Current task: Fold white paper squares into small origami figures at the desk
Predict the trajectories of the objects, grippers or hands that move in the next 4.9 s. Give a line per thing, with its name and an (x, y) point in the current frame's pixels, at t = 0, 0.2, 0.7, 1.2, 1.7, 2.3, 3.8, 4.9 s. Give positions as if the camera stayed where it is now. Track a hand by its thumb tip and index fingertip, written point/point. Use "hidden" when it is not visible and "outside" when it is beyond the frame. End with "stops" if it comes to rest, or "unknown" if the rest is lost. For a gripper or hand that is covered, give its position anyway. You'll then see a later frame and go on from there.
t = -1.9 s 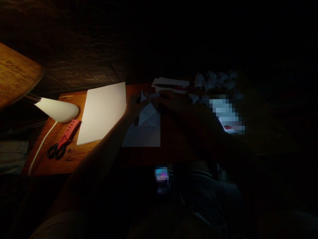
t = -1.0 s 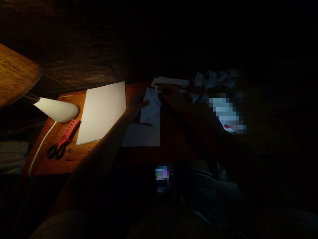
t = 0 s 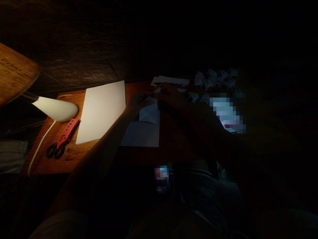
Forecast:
folded white origami paper: (150, 111) (150, 112) (148, 114) (151, 113) (155, 114) (154, 102) (148, 95) (156, 98)
left hand: (155, 101)/(154, 96) (154, 101)/(152, 91) (154, 104)/(151, 97) (154, 100)/(148, 103) (155, 103)/(148, 108) (149, 93)/(144, 100) (144, 94)/(136, 91) (152, 100)/(142, 92)
right hand: (151, 94)/(155, 92) (149, 98)/(157, 98) (151, 94)/(156, 100) (151, 95)/(160, 100) (153, 93)/(162, 99) (156, 88)/(159, 94) (158, 91)/(161, 90) (154, 103)/(153, 90)

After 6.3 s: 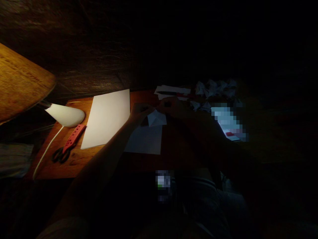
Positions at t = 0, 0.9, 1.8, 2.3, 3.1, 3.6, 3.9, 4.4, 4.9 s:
folded white origami paper: (157, 117) (156, 114) (155, 108) (155, 109) (154, 106) stops
left hand: (156, 109)/(152, 113) (150, 105)/(147, 109) (145, 96)/(146, 102) (151, 104)/(149, 103) (154, 108)/(145, 104) (153, 108)/(147, 111) (153, 108)/(149, 110) (154, 111)/(148, 112) (154, 113)/(149, 113)
right hand: (153, 109)/(161, 110) (155, 102)/(165, 107) (160, 104)/(158, 99) (154, 108)/(155, 101) (159, 106)/(163, 106) (159, 107)/(162, 108) (158, 109)/(161, 109) stops

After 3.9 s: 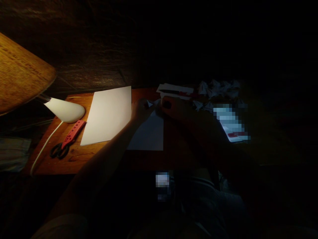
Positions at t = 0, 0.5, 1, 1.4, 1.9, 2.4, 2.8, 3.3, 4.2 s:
left hand: (155, 106)/(151, 108) (156, 109)/(150, 110) (156, 111)/(150, 111) (156, 111)/(151, 112) (156, 112)/(156, 115) (154, 112)/(157, 114) (155, 112)/(158, 115) (153, 112)/(158, 110) (157, 114)/(158, 112)

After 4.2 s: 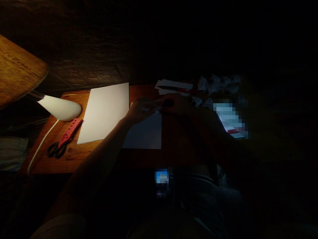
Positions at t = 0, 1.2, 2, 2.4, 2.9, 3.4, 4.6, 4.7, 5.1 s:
left hand: (155, 111)/(157, 109) (156, 111)/(155, 110) (155, 111)/(156, 109) (155, 112)/(154, 111) (155, 113)/(151, 112) (154, 113)/(154, 111) stops
right hand: (159, 111)/(160, 106) (157, 114)/(157, 108) (159, 113)/(158, 109) (161, 112)/(156, 108) (159, 113)/(158, 112) stops

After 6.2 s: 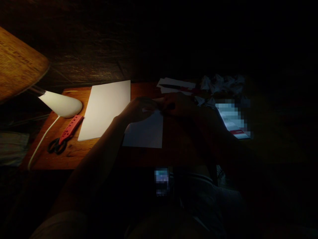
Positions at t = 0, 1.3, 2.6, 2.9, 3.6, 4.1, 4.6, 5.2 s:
left hand: (153, 111)/(157, 111) (153, 112)/(159, 111) (159, 108)/(156, 107) stops
right hand: (163, 112)/(162, 112) (164, 111)/(164, 110) (161, 106)/(165, 105) (160, 106)/(164, 105) stops

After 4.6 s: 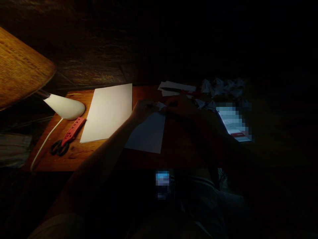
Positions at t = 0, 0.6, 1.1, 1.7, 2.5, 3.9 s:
right hand: (162, 110)/(165, 110) (161, 110)/(165, 109) (157, 112)/(164, 110) (157, 110)/(165, 110) (162, 109)/(168, 107) (160, 102)/(168, 106)

